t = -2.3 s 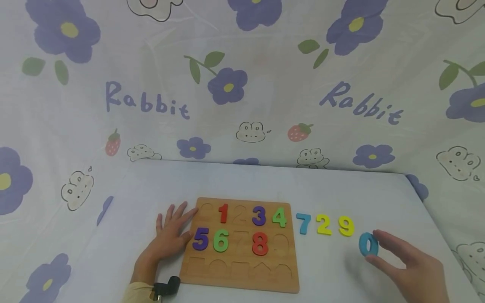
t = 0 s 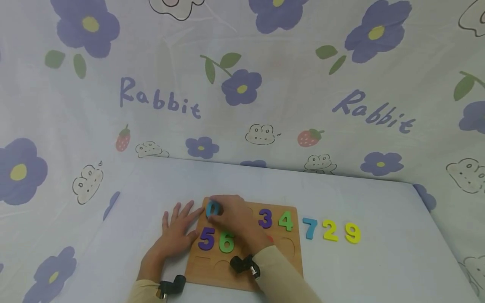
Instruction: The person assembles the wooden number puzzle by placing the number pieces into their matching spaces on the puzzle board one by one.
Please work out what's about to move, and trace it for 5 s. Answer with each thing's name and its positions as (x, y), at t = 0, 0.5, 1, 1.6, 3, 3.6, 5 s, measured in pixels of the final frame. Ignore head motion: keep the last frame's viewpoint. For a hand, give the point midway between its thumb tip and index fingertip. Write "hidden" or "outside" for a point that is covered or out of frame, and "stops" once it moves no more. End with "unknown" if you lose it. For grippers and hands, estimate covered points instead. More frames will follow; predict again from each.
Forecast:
right hand: (216, 202) (215, 205) (225, 198) (285, 204) (364, 228) (352, 224) (347, 224)

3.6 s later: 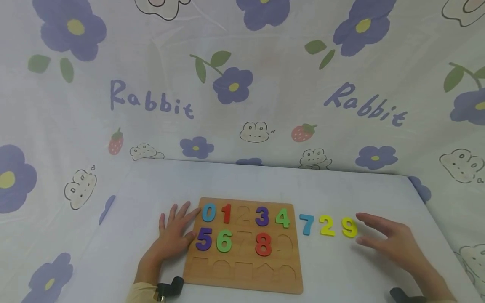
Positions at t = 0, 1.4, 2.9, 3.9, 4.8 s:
yellow number 9 piece: (349, 227) (350, 227) (299, 241) (285, 245) (285, 245)
right hand: (348, 219) (344, 219) (297, 233) (281, 236) (297, 229)

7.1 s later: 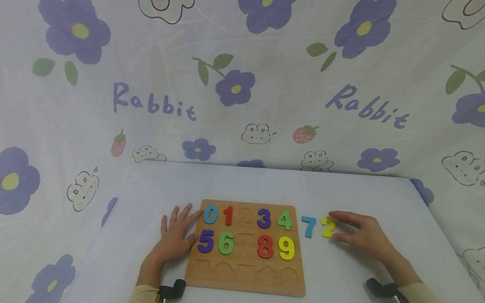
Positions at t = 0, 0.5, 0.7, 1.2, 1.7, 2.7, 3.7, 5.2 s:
yellow number 2 piece: (328, 227) (328, 227) (329, 226) (329, 216) (312, 203) (251, 202) (245, 216) (246, 216)
right hand: (325, 218) (324, 220) (325, 218) (324, 209) (311, 197) (254, 195) (246, 209) (282, 201)

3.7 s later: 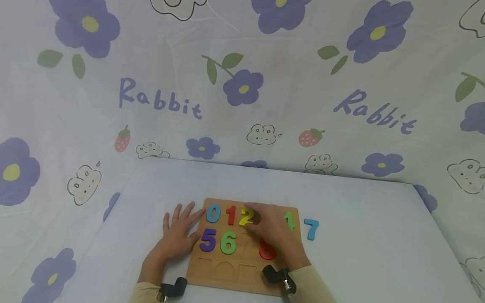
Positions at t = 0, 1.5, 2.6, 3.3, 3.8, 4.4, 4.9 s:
right hand: (249, 209) (286, 204) (322, 217) (312, 218) (310, 220) (314, 217) (305, 217)

